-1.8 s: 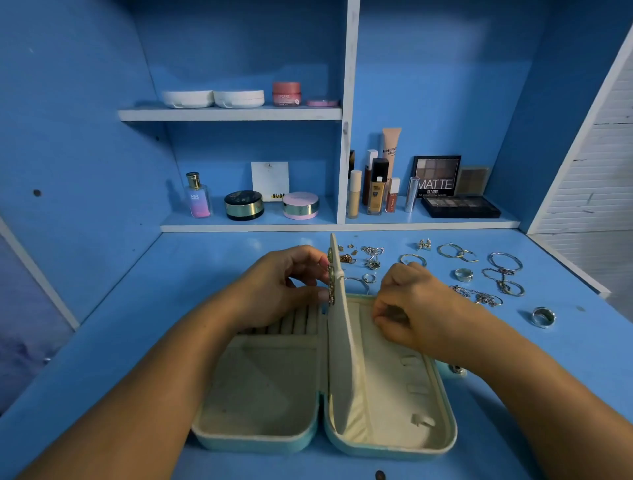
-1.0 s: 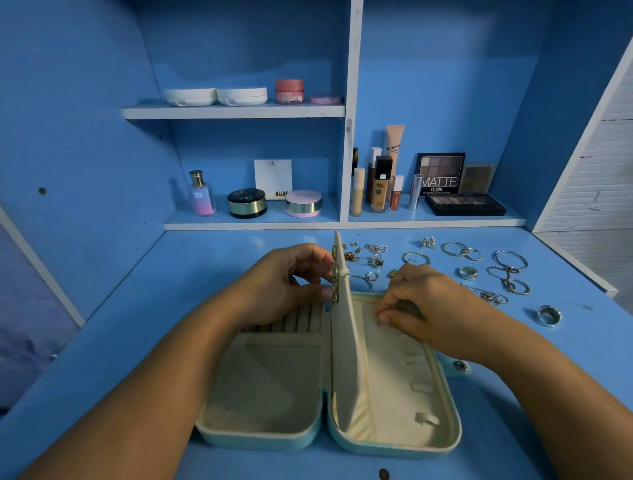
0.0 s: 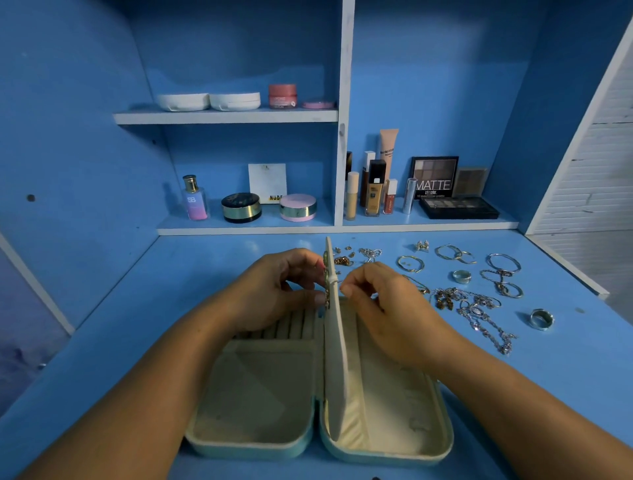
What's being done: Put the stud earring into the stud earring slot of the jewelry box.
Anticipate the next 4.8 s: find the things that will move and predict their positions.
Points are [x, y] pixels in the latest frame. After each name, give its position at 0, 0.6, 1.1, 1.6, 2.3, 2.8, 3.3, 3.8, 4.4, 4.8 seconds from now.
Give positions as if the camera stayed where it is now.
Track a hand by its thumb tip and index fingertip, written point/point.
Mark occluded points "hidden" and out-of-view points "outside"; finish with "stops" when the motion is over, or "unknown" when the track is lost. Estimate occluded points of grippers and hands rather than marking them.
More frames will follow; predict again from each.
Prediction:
cream perforated earring panel of the jewelry box: [335, 338] [329, 338] [339, 339] [341, 340] [340, 341] [341, 340] [372, 349] [384, 365] stops
starfish stud earring: hidden hidden hidden hidden hidden hidden [298, 252] [298, 252] [298, 252] [305, 265]
left hand: [325, 297]/[331, 274] [325, 296]/[329, 273] [325, 296]/[330, 275] [326, 295]/[331, 274] [326, 295]/[331, 274] [325, 296]/[329, 275] [336, 307]/[347, 279] [346, 326]/[343, 281] [292, 256]/[297, 240] [294, 255]/[296, 250]
right hand: [344, 283]/[340, 291] [337, 284]/[333, 295] [339, 292]/[337, 304] [339, 290]/[337, 306] [331, 290]/[333, 304] [327, 297]/[336, 306] [387, 246]/[358, 248] [385, 297]/[371, 286] [415, 268]/[401, 267] [418, 271]/[407, 262]

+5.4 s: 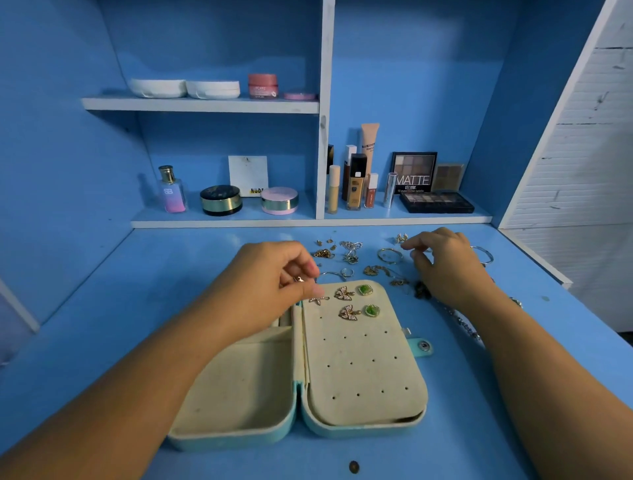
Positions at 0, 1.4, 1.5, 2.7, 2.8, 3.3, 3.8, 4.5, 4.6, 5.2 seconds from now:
cream perforated earring panel of the jewelry box: [361, 351] [361, 351] [361, 351] [347, 330] [342, 327] [312, 323] stops
starfish stud earring: [300, 280] [320, 312] [322, 311] [310, 310] [308, 308] [301, 306] [302, 306] [302, 306] hidden hidden
left hand: [324, 293]/[317, 281] [320, 311]/[321, 304] [319, 310]/[322, 302] [311, 302]/[326, 254] [307, 304]/[320, 257] [301, 301]/[305, 264] stops
right hand: [415, 248]/[403, 242] [364, 273]/[365, 280] [363, 273]/[365, 281] [367, 228]/[363, 238] [362, 232]/[356, 242] [341, 312]/[338, 311] [345, 311]/[341, 309] [346, 307]/[348, 313] stops

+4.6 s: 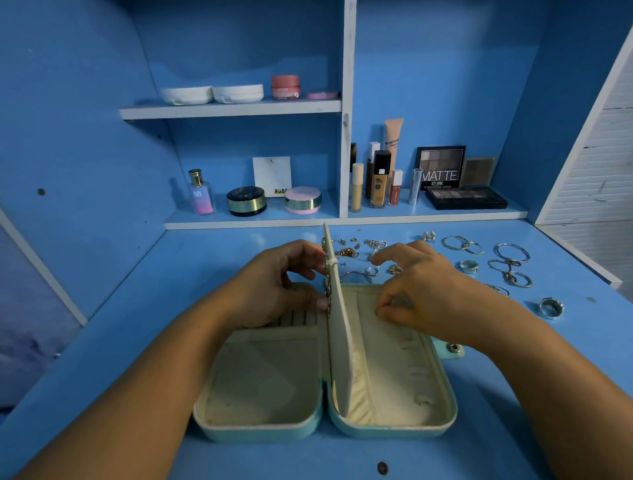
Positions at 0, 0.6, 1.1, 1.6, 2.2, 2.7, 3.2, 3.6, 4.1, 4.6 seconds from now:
right hand: [374, 308]/[374, 313] [376, 308]/[370, 309] [381, 311]/[375, 313] [375, 313]/[372, 313] [343, 297]/[343, 305] [339, 305]/[337, 315] stops

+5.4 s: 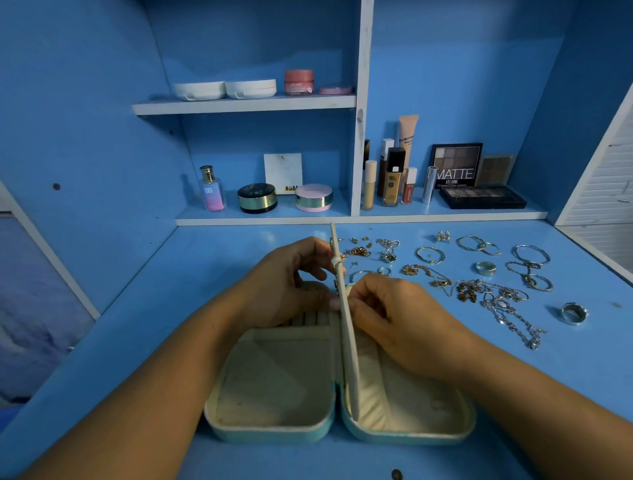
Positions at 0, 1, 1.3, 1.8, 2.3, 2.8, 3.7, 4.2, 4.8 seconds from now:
cream perforated earring panel of the jewelry box: [347, 325] [405, 352] [404, 359] stops
tiny stud earring: hidden hidden hidden hidden hidden hidden [398, 244] [395, 301] [375, 314]
left hand: [343, 301]/[343, 265] [354, 311]/[356, 277] [359, 309]/[359, 278] [358, 315]/[366, 272] [339, 316]/[338, 268] [333, 316]/[337, 267] [332, 311]/[335, 267] [343, 313]/[342, 278] [373, 314]/[374, 309]
right hand: [343, 300]/[353, 311] [401, 275]/[389, 272] [389, 296]/[379, 286] [383, 297]/[375, 291] [399, 257]/[389, 256] [355, 256]/[349, 254] [409, 254]/[400, 254] [396, 306]/[391, 303] [381, 311]/[380, 315]

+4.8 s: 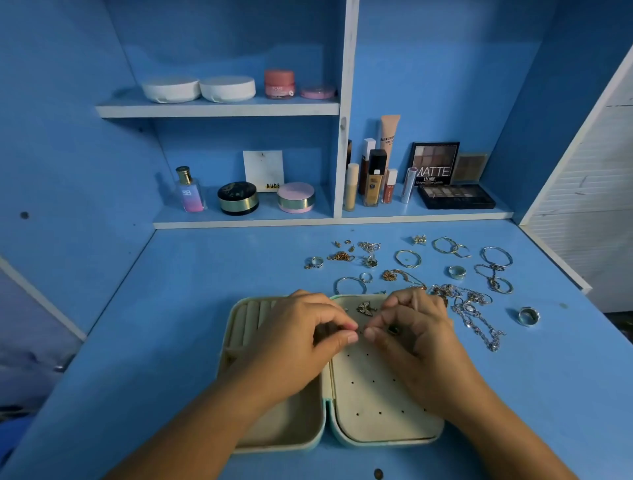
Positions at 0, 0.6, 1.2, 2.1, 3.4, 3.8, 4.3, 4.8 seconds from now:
tiny stud earring: [360, 334] [348, 332] [344, 340] [344, 338] [377, 357] [395, 358] [405, 361] [397, 341]
left hand: [358, 332]/[359, 327] [346, 333]/[349, 332] [345, 342]/[348, 339] [343, 337]/[345, 336] [377, 353]/[375, 352] [395, 350]/[396, 348] [408, 348]/[406, 345] [396, 338]/[399, 269]
right hand: [366, 335]/[364, 334] [404, 307]/[394, 310] [388, 295]/[378, 285] [409, 264]/[396, 262] [401, 298]/[395, 303] [401, 294]/[396, 302] [402, 281]/[400, 303] [421, 270]/[409, 269]

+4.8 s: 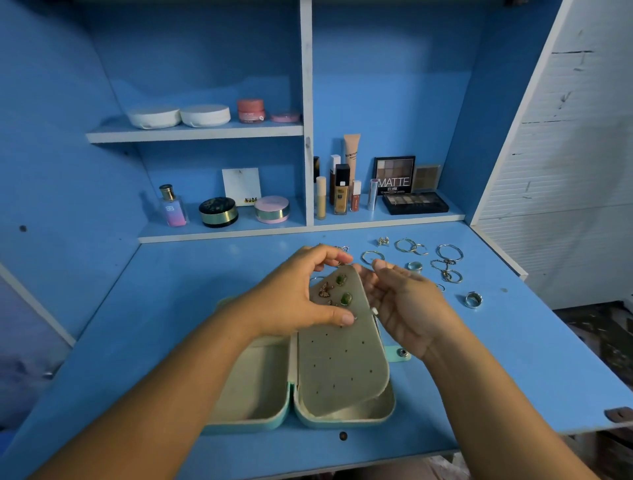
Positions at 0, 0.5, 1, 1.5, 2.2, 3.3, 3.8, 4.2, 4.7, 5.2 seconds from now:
cream perforated earring panel of the jewelry box: [341, 342] [313, 340] [302, 342] [304, 342] [304, 342] [304, 341] [304, 343] [305, 343] [308, 342] [320, 336]
left hand: [353, 317]/[354, 260] [314, 310]/[322, 266] [295, 312]/[304, 268] [297, 312]/[303, 269] [299, 310]/[307, 267] [294, 311]/[303, 267] [300, 308]/[309, 266] [303, 310]/[312, 265] [303, 309]/[313, 266] [311, 337]/[302, 275]
right hand: [373, 261]/[364, 261] [340, 284]/[335, 290] [353, 326]/[344, 327] [347, 344]/[347, 340] [360, 271]/[362, 267] [323, 305]/[319, 312] [317, 299]/[310, 308] [312, 299]/[303, 311] [314, 300]/[309, 317] [342, 298]/[330, 285]

